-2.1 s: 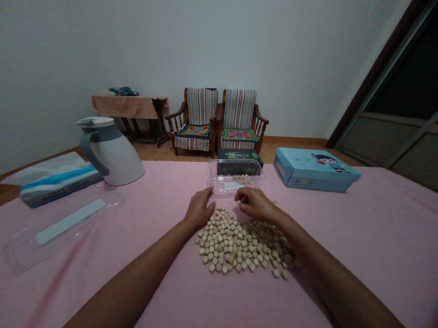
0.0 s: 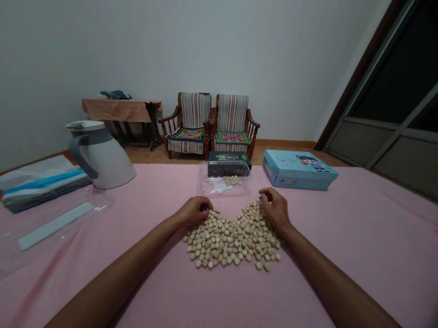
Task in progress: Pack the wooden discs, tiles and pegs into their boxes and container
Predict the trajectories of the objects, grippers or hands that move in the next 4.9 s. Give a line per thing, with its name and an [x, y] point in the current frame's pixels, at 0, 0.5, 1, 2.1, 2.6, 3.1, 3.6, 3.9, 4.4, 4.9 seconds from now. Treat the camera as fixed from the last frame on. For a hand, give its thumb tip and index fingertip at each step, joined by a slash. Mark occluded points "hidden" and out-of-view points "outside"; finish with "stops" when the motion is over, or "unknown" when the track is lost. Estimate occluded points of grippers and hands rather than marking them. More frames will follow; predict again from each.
left hand: [207, 213]/[212, 211] [213, 215]/[216, 215] [221, 189]/[225, 187] [219, 200]/[226, 200] [221, 205]/[227, 206] [221, 203]/[227, 202] [220, 215]/[226, 215] [220, 214]/[225, 214] [221, 190]/[228, 188] [222, 217]/[231, 218]

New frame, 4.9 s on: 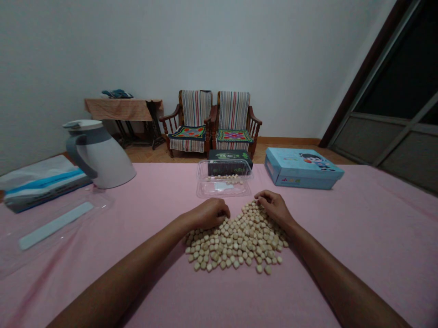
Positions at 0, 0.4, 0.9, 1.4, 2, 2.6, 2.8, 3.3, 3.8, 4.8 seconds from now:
left hand: [222, 218]/[230, 219] [222, 211]/[229, 211] [216, 207]/[221, 207] [206, 212]/[210, 215] [211, 205]/[216, 204] [212, 209]/[216, 209] [213, 178]/[218, 173] [210, 222]/[215, 221] [214, 190]/[218, 189] [217, 200]/[220, 200]
right hand: [259, 198]/[255, 199] [273, 192]/[270, 196] [265, 196]/[262, 199] [260, 199]/[258, 201] stops

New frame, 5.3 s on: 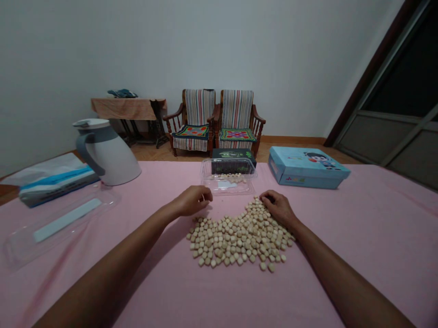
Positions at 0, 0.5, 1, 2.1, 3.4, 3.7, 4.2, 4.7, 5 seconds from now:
left hand: [206, 203]/[211, 203] [200, 220]/[203, 219] [207, 176]/[211, 171] [209, 190]/[213, 189] [212, 209]/[216, 207] [214, 212]/[217, 209] [209, 208]/[214, 207] [212, 215]/[220, 210] [211, 215]/[220, 211]
right hand: [263, 199]/[261, 200] [263, 199]/[260, 200] [264, 199]/[261, 200] [264, 199]/[260, 200] [256, 204]/[250, 198] [246, 214]/[237, 207] [243, 205]/[238, 202] [231, 205]/[226, 205] [234, 171]/[230, 167]

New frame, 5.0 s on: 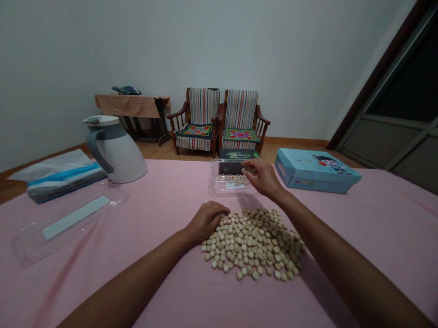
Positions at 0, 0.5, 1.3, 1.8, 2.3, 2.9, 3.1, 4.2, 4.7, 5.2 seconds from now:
right hand: [247, 172]/[243, 167] [261, 209]/[256, 210] [252, 207]/[248, 207] [252, 200]/[247, 198] [247, 209]/[240, 210] [251, 186]/[245, 182] [247, 209]/[241, 210] [256, 208]/[252, 209] [258, 208]/[254, 208] [255, 208]/[250, 209]

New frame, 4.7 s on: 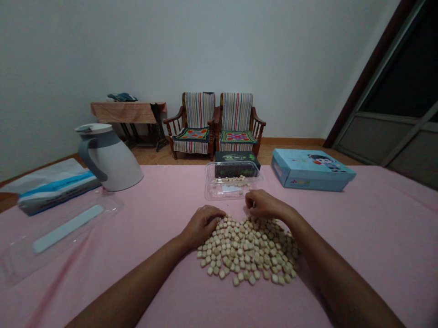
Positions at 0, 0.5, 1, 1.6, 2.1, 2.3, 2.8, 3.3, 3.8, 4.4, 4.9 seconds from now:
left hand: [219, 220]/[227, 216] [218, 220]/[227, 216] [219, 220]/[227, 216] [214, 210]/[220, 211] [217, 213]/[221, 214] stops
right hand: [253, 210]/[250, 211] [251, 210]/[246, 212] [252, 198]/[247, 197] [253, 215]/[249, 216] [258, 181]/[254, 178] [266, 206]/[261, 206] [265, 210]/[260, 210] [260, 196]/[258, 199] [260, 207]/[255, 207] [265, 211]/[260, 210] [259, 213]/[258, 212]

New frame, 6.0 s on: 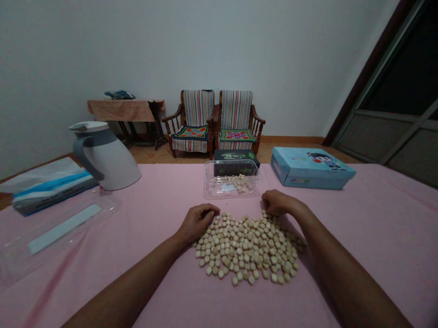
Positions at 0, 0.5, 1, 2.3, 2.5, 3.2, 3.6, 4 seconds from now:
right hand: [273, 212]/[268, 209] [262, 192]/[257, 192] [269, 213]/[264, 213] [262, 187]/[258, 184] [261, 188]/[257, 188] [268, 206]/[262, 208] [268, 218]/[260, 219] [261, 181]/[256, 179]

